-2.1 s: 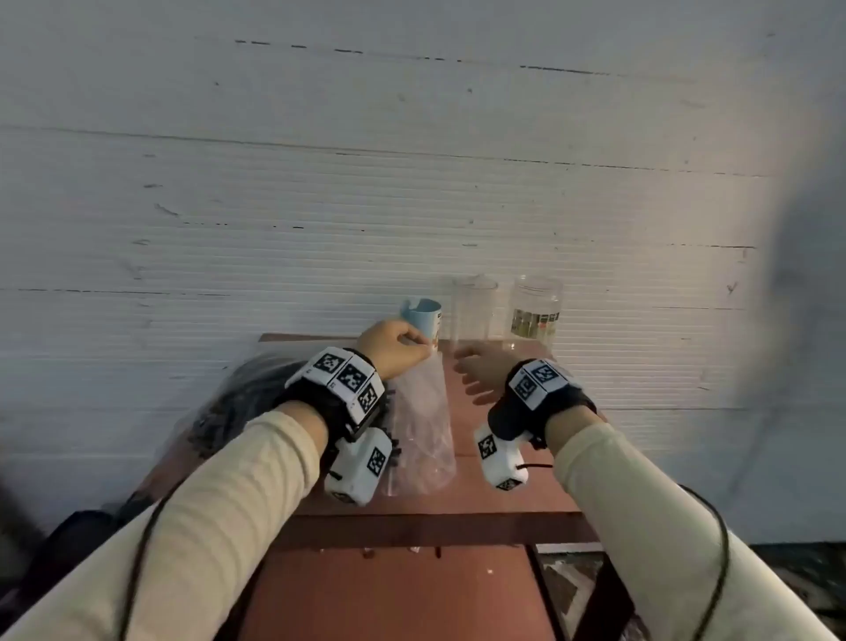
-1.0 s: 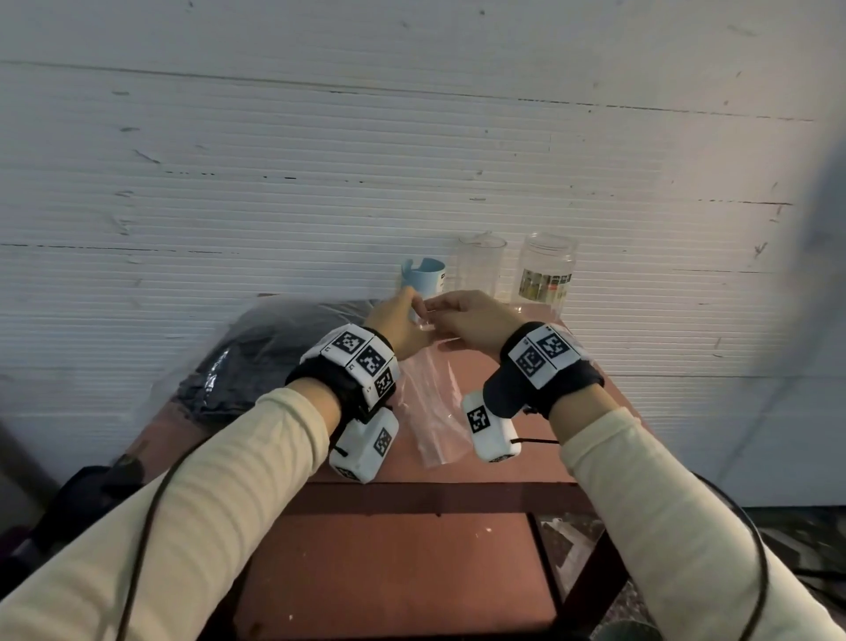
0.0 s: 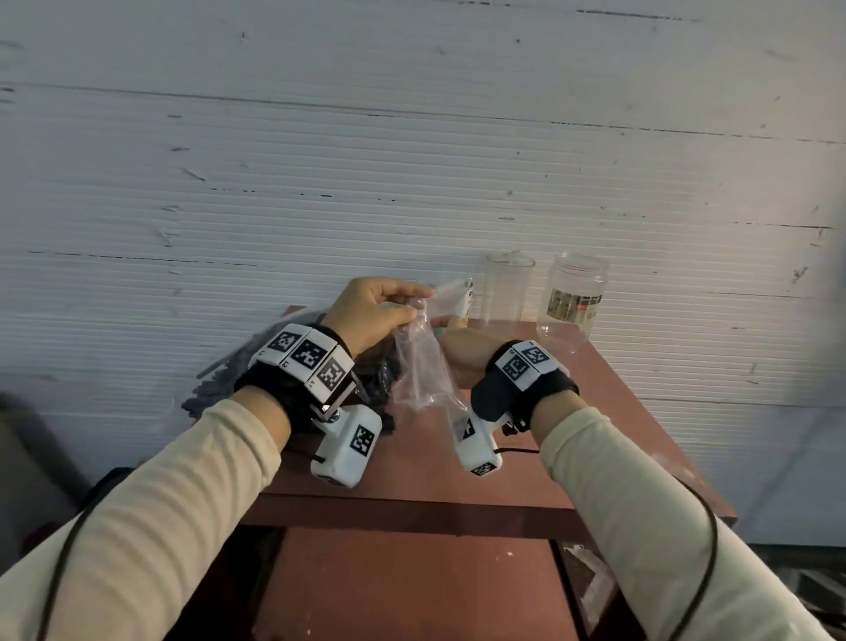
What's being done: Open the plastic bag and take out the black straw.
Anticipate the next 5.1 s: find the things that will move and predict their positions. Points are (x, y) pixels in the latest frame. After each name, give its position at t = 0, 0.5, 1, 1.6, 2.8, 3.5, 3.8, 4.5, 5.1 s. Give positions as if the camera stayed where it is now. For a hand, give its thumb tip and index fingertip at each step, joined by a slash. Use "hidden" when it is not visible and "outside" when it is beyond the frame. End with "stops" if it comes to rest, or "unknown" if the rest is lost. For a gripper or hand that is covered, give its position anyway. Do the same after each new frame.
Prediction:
clear plastic bag of black straws: (311, 363) (326, 368) (348, 375) (351, 378) (332, 394) (327, 397) (326, 394) (334, 394) (375, 391)
left hand: (415, 313)/(434, 293) (435, 346)/(445, 318) (473, 343)/(472, 331) (488, 322)/(485, 326) (470, 344)/(465, 349) (448, 360)/(450, 362) (461, 362)/(455, 368) (426, 350)/(417, 349) (391, 333)/(419, 343)
right hand: (409, 357)/(422, 331) (502, 329)/(500, 334) (516, 334)/(525, 326) (490, 346)/(491, 336) (464, 366)/(477, 354) (480, 365)/(459, 368) (473, 366)/(457, 369) (501, 362)/(478, 363) (539, 369)/(504, 348)

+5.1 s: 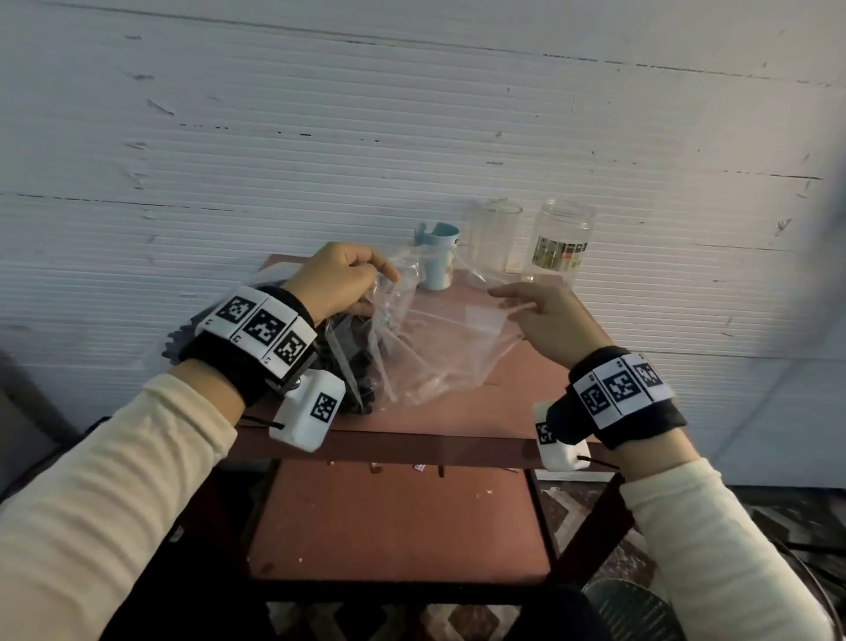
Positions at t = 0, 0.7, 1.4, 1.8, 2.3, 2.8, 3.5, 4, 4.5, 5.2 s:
clear plastic bag of black straws: (357, 330) (371, 343) (365, 347) (348, 340) (359, 331) (388, 304) (390, 268) (367, 294) (378, 311) (386, 312)
left hand: (372, 272)/(400, 281) (373, 320)/(391, 277) (373, 329)/(368, 262) (386, 343)/(376, 285) (344, 291)/(361, 243) (380, 234)/(390, 172) (334, 238)/(333, 169) (313, 202)/(325, 186) (309, 207)/(324, 208) (348, 233)/(351, 218)
right hand: (519, 310)/(486, 290) (495, 310)/(503, 348) (484, 327)/(487, 345) (467, 356)/(436, 286) (425, 325)/(424, 275) (426, 271)/(441, 238) (455, 207)/(431, 131) (376, 227)/(387, 188) (410, 225)/(403, 223) (393, 263)/(389, 232)

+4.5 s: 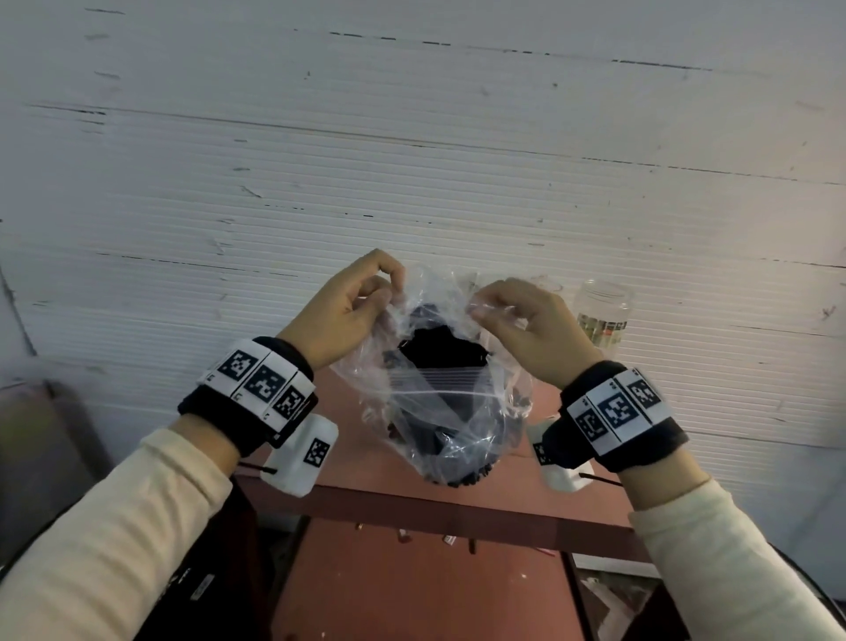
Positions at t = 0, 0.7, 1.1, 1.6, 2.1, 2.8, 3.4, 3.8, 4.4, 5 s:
clear plastic bag of black straws: (440, 383) (446, 383) (445, 390) (438, 379) (434, 369) (430, 382) (418, 334) (423, 327) (422, 324) (425, 316)
left hand: (387, 290)/(402, 292) (418, 312)/(420, 299) (403, 293)/(425, 289) (378, 276)/(407, 279) (382, 273)/(404, 266) (382, 338)/(390, 313) (359, 334)/(365, 283) (396, 288)/(381, 261) (391, 314)/(408, 312) (404, 334)/(403, 309)
right hand: (472, 307)/(466, 305) (454, 339)/(451, 312) (476, 313)/(471, 309) (508, 328)/(482, 307) (490, 373)/(469, 340) (489, 412)/(475, 376) (457, 339)/(478, 288) (477, 354)/(493, 284) (459, 330)/(494, 263) (436, 359)/(482, 254)

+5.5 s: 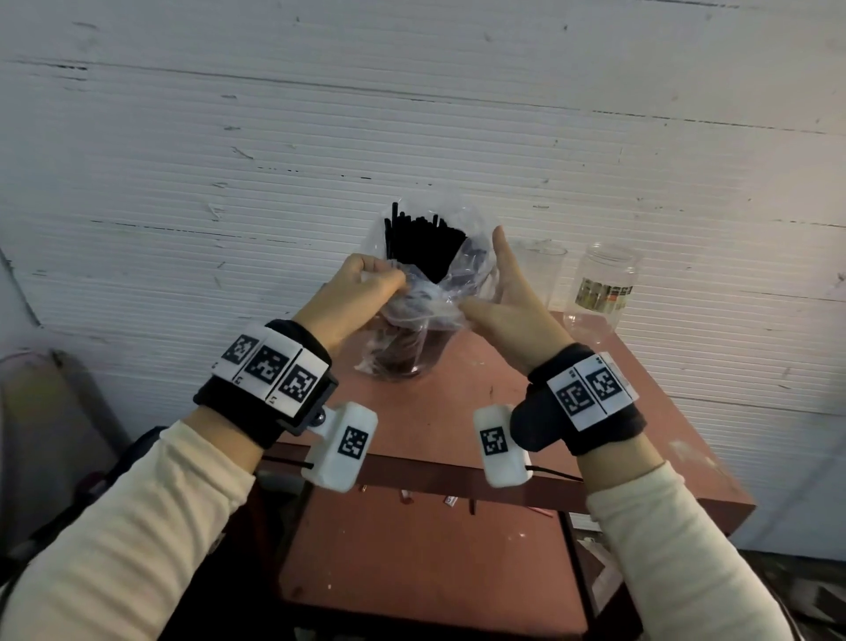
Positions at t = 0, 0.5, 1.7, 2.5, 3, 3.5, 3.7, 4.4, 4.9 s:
clear plastic bag of black straws: (423, 291) (420, 294) (416, 306) (416, 311) (414, 322) (435, 341) (435, 342) (426, 330) (414, 325)
left hand: (413, 277)/(403, 274) (415, 296)/(395, 269) (414, 358)/(373, 314) (376, 328)/(365, 303) (370, 361)/(363, 277) (390, 354)/(393, 300) (403, 303)/(387, 287) (380, 278)/(389, 258) (367, 329)/(374, 277)
right hand: (460, 311)/(496, 230) (423, 266)/(489, 233) (438, 244)/(471, 244) (493, 289)/(489, 267) (469, 314)/(468, 295) (473, 266)/(475, 267) (487, 263)/(485, 272) (456, 262)/(460, 270) (459, 254)/(465, 273)

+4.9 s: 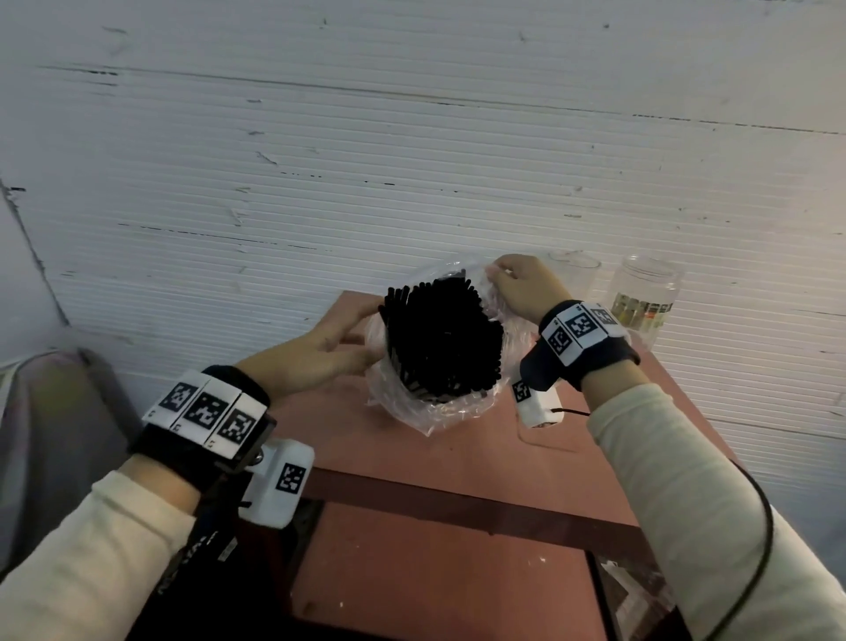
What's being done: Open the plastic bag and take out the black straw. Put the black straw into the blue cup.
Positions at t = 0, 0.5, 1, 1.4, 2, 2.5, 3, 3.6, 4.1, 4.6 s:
clear plastic bag of black straws: (439, 344) (433, 314) (433, 312) (436, 329) (421, 320) (408, 328) (418, 326) (427, 353) (454, 344) (424, 326)
left hand: (390, 352)/(399, 294) (381, 284)/(385, 233) (369, 285)/(375, 251) (361, 312)/(386, 269) (353, 285)/(374, 251) (330, 314)/(358, 261) (347, 324)/(368, 273) (424, 298)/(423, 287) (430, 289)/(447, 265) (403, 274)/(412, 249)
right hand: (488, 267)/(493, 287) (509, 254)/(499, 245) (508, 289)/(505, 292) (520, 301)/(487, 251) (493, 271)/(489, 263) (476, 308)/(464, 275) (513, 279)/(513, 250) (449, 290)/(441, 240) (488, 298)/(476, 253) (459, 293)/(466, 252)

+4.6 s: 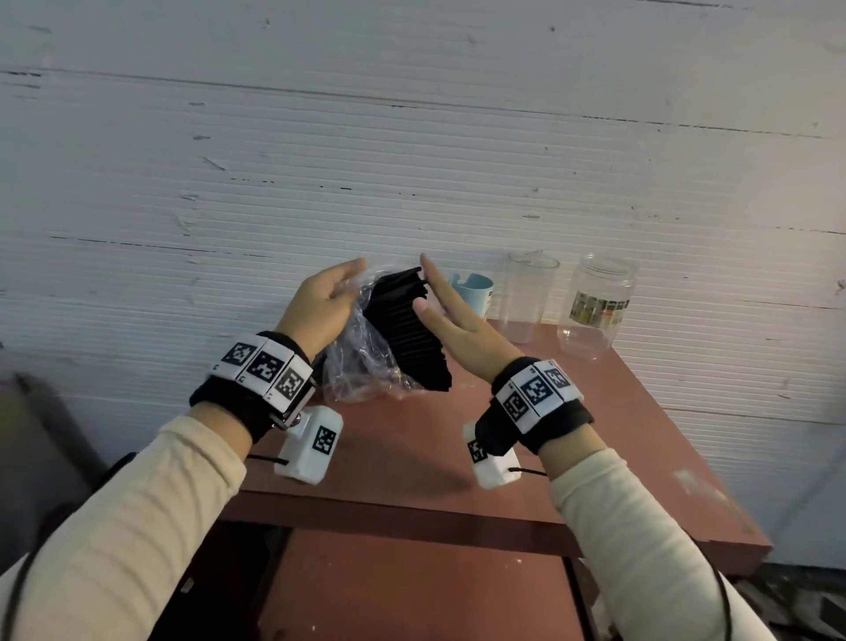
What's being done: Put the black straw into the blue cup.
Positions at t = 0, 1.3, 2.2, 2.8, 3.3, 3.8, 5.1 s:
clear plastic bag of black straws: (381, 336) (381, 349) (384, 361) (378, 364) (378, 364) (380, 364) (365, 348)
blue cup: (472, 295) (461, 300) (534, 374) (543, 368) stops
small bunch of black straws: hidden hidden hidden hidden (436, 356) (449, 362) (557, 306)
left hand: (356, 282)/(366, 256) (390, 322)/(405, 302) (392, 333)/(401, 313) (403, 329)/(403, 301) (400, 335)/(401, 301) (397, 333)/(395, 297) (550, 324)/(542, 315)
right hand: (413, 301)/(420, 258) (443, 284)/(484, 282) (518, 351)/(553, 340) (409, 364)/(415, 351) (432, 360)/(430, 344) (462, 361)/(452, 347) (601, 291)/(594, 258)

